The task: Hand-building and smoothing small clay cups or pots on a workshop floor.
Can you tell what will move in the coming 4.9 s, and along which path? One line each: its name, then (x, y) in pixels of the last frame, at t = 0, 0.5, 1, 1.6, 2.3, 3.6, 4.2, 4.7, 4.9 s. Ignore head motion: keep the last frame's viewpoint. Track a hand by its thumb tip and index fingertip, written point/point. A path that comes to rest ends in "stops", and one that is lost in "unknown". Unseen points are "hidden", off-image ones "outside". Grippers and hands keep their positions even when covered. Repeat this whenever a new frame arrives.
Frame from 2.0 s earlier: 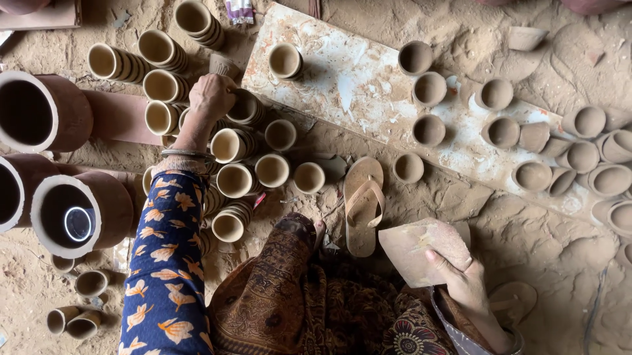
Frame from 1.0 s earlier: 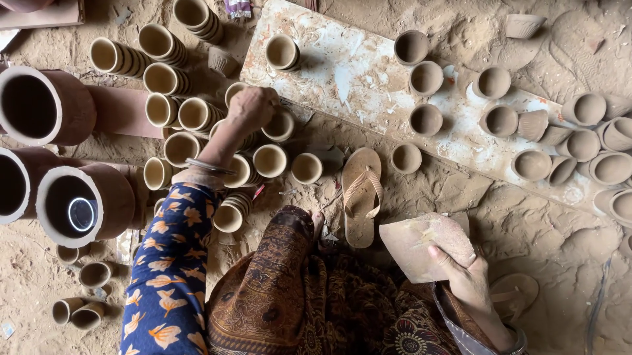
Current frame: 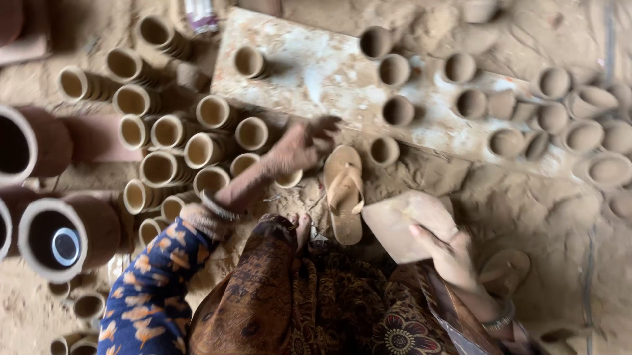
sandpaper sheet: (409, 226) (396, 233) (371, 233) (361, 212) (354, 208) (391, 179) (388, 193) (393, 187) (405, 126)
small ribbed clay cup: (398, 110) (398, 110) (398, 110) (398, 110) (437, 117) (432, 207) (430, 205) (447, 192) (448, 188)
left hand: (324, 146)/(342, 121) (383, 245)/(389, 240) (360, 234)/(365, 225) (354, 217)/(353, 210) (346, 216)/(349, 210) (373, 172)/(388, 178) (379, 183)/(389, 185) (377, 180)/(388, 183) (400, 155)/(408, 100)
right hand: (415, 228)/(415, 214) (426, 237)/(430, 237) (440, 226)/(448, 214) (415, 171)/(425, 158) (447, 128)/(432, 124) (410, 220)/(452, 198) (406, 218)/(454, 194) (446, 216)/(450, 218) (460, 205)/(461, 189)

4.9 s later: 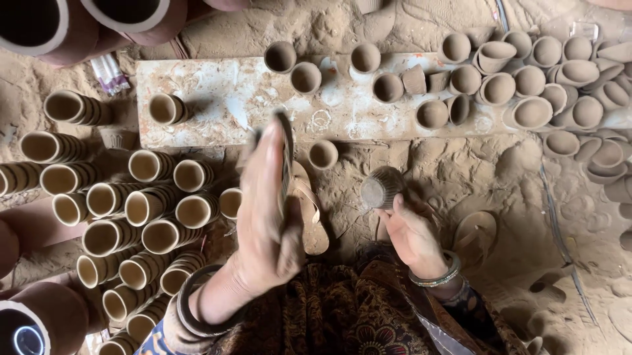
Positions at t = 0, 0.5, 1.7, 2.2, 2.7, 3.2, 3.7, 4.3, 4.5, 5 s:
sandpaper sheet: (282, 163) (317, 170) (342, 198) (330, 183) (319, 179) (343, 192) (337, 187) (350, 200) (331, 187) (326, 193)
small ribbed clay cup: (381, 188) (375, 189) hidden (354, 201) (358, 202) (356, 203) (355, 204) (347, 217) (345, 220) (347, 206)
left hand: (289, 190)/(275, 139) (310, 191)/(297, 138) (378, 227)/(386, 195) (342, 189)/(348, 154) (296, 171)/(333, 148) (364, 210)/(363, 170) (324, 179)/(349, 181) (367, 212)/(369, 176) (347, 208)/(351, 169) (313, 182)/(347, 180)
right hand: (402, 199)/(398, 184) (393, 195)/(380, 183) (372, 222)/(371, 223) (364, 223)/(361, 219) (365, 226)/(361, 213) (364, 217)/(366, 220) (361, 229)/(363, 223) (363, 228)/(366, 229) (356, 241)/(362, 243) (370, 217)/(369, 191)

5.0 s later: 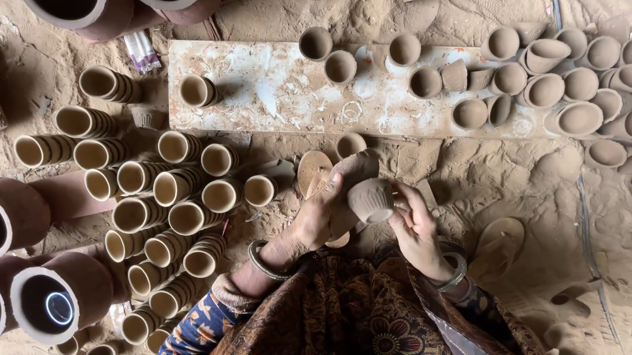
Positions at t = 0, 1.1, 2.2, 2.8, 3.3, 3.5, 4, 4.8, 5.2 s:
sandpaper sheet: (350, 185) (334, 198) (364, 228) (382, 232) (402, 257) (373, 221) (398, 249) (386, 251) (365, 214)
small ribbed clay cup: (371, 200) (389, 216) hidden hidden hidden hidden hidden hidden (361, 258)
left hand: (338, 173)/(372, 174) (326, 201)/(334, 160) (374, 238)/(383, 202) (386, 265)/(398, 219) (402, 273)/(420, 216) (382, 239)/(389, 197) (388, 241)/(404, 209) (365, 194)/(374, 183) (359, 192)/(374, 194)
right hand: (391, 214)/(393, 187) (427, 217)/(387, 195) (366, 213)/(366, 198) (369, 221)/(357, 210) (438, 239)/(420, 211) (373, 230)/(367, 218) (374, 215)/(355, 219) (368, 233)/(365, 224) (361, 247)/(357, 237)

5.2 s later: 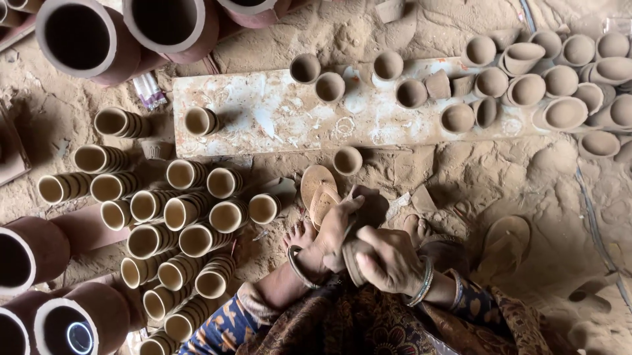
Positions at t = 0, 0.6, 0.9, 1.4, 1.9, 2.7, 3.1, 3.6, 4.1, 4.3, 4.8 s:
sandpaper sheet: (363, 217) (316, 201) (376, 254) (373, 241) (358, 202) (361, 232) (354, 220) (331, 206) (366, 218) (365, 221) (369, 238)
small ribbed clay cup: (361, 260) (391, 221) (384, 232) (373, 248) (363, 263) (388, 212) (382, 219) (381, 224) (389, 208) (397, 206) (398, 223)
left hand: (354, 197)/(370, 197) (313, 187)/(319, 165) (397, 288)/(423, 258) (369, 227)/(360, 192) (349, 189)/(369, 168) (389, 248)/(396, 222) (353, 239)/(366, 224) (340, 216)/(366, 210) (392, 232)/(399, 206) (375, 223)/(379, 207) (376, 242)/(383, 247)
right hand: (359, 249)/(356, 241) (374, 244)/(388, 192) (360, 264)/(371, 199) (359, 232)/(361, 216) (353, 271)/(350, 246) (372, 217)/(390, 190) (378, 227)/(379, 192) (397, 198)/(375, 208) (411, 191)/(383, 193) (401, 203)/(388, 192) (413, 207)/(392, 202)

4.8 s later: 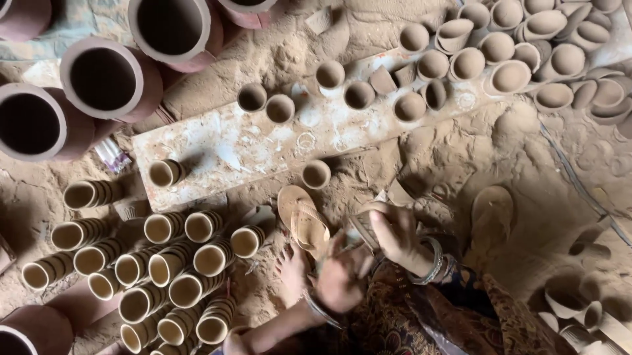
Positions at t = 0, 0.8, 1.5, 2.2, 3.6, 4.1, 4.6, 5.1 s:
sandpaper sheet: (348, 247) (314, 207) (300, 221) (317, 219) (314, 221) (320, 217) (339, 208) (336, 206)
small ribbed clay cup: (369, 227) (368, 217) (384, 206) (377, 200) (369, 207) (383, 198) (386, 200) (375, 209)
left hand: (355, 249)/(362, 252) (331, 215)/(355, 211) (301, 228)/(302, 189) (320, 229)/(320, 195) (312, 223)/(303, 212) (319, 229)/(311, 216) (365, 231)/(359, 192) (358, 229)/(365, 198)
right hand: (378, 208)/(362, 207) (373, 192)/(359, 212) (408, 188)/(369, 191) (401, 196)/(375, 175) (396, 190)/(361, 181) (408, 178)/(368, 180) (395, 181)/(377, 183) (387, 189)/(366, 199)

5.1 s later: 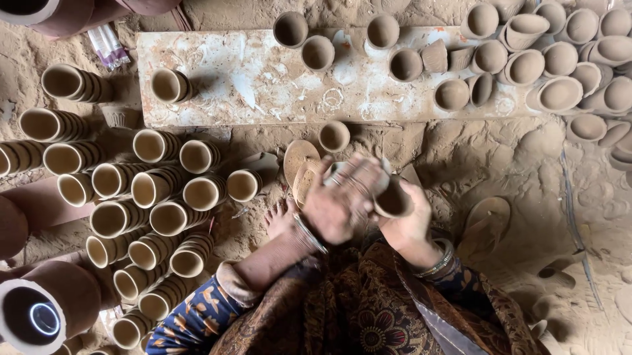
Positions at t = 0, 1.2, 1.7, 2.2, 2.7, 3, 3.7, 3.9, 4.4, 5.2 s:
sandpaper sheet: (355, 182) (366, 203) (377, 225) (374, 228) (348, 217) (366, 235) (365, 223) (336, 207) (317, 197) (340, 162)
small ribbed clay cup: (392, 197) hidden hidden hidden (352, 236) (352, 236) (351, 237) (350, 237) (389, 204) (357, 171)
left hand: (371, 213)/(388, 184) (394, 224)/(399, 183) (390, 247)/(410, 218) (395, 234)/(402, 199) (350, 184)/(365, 169) (396, 213)/(403, 201) (376, 208)/(391, 187) (354, 173)/(363, 166) (310, 163)/(327, 149) (319, 149)/(331, 118)
right hand: (411, 181)/(386, 185) (369, 203)/(361, 201) (363, 221)/(359, 218) (357, 222)/(358, 209) (355, 226)/(354, 210) (355, 219)/(350, 212) (344, 237)/(341, 217) (342, 243)/(340, 227) (422, 186)/(384, 176) (382, 158)/(385, 150)

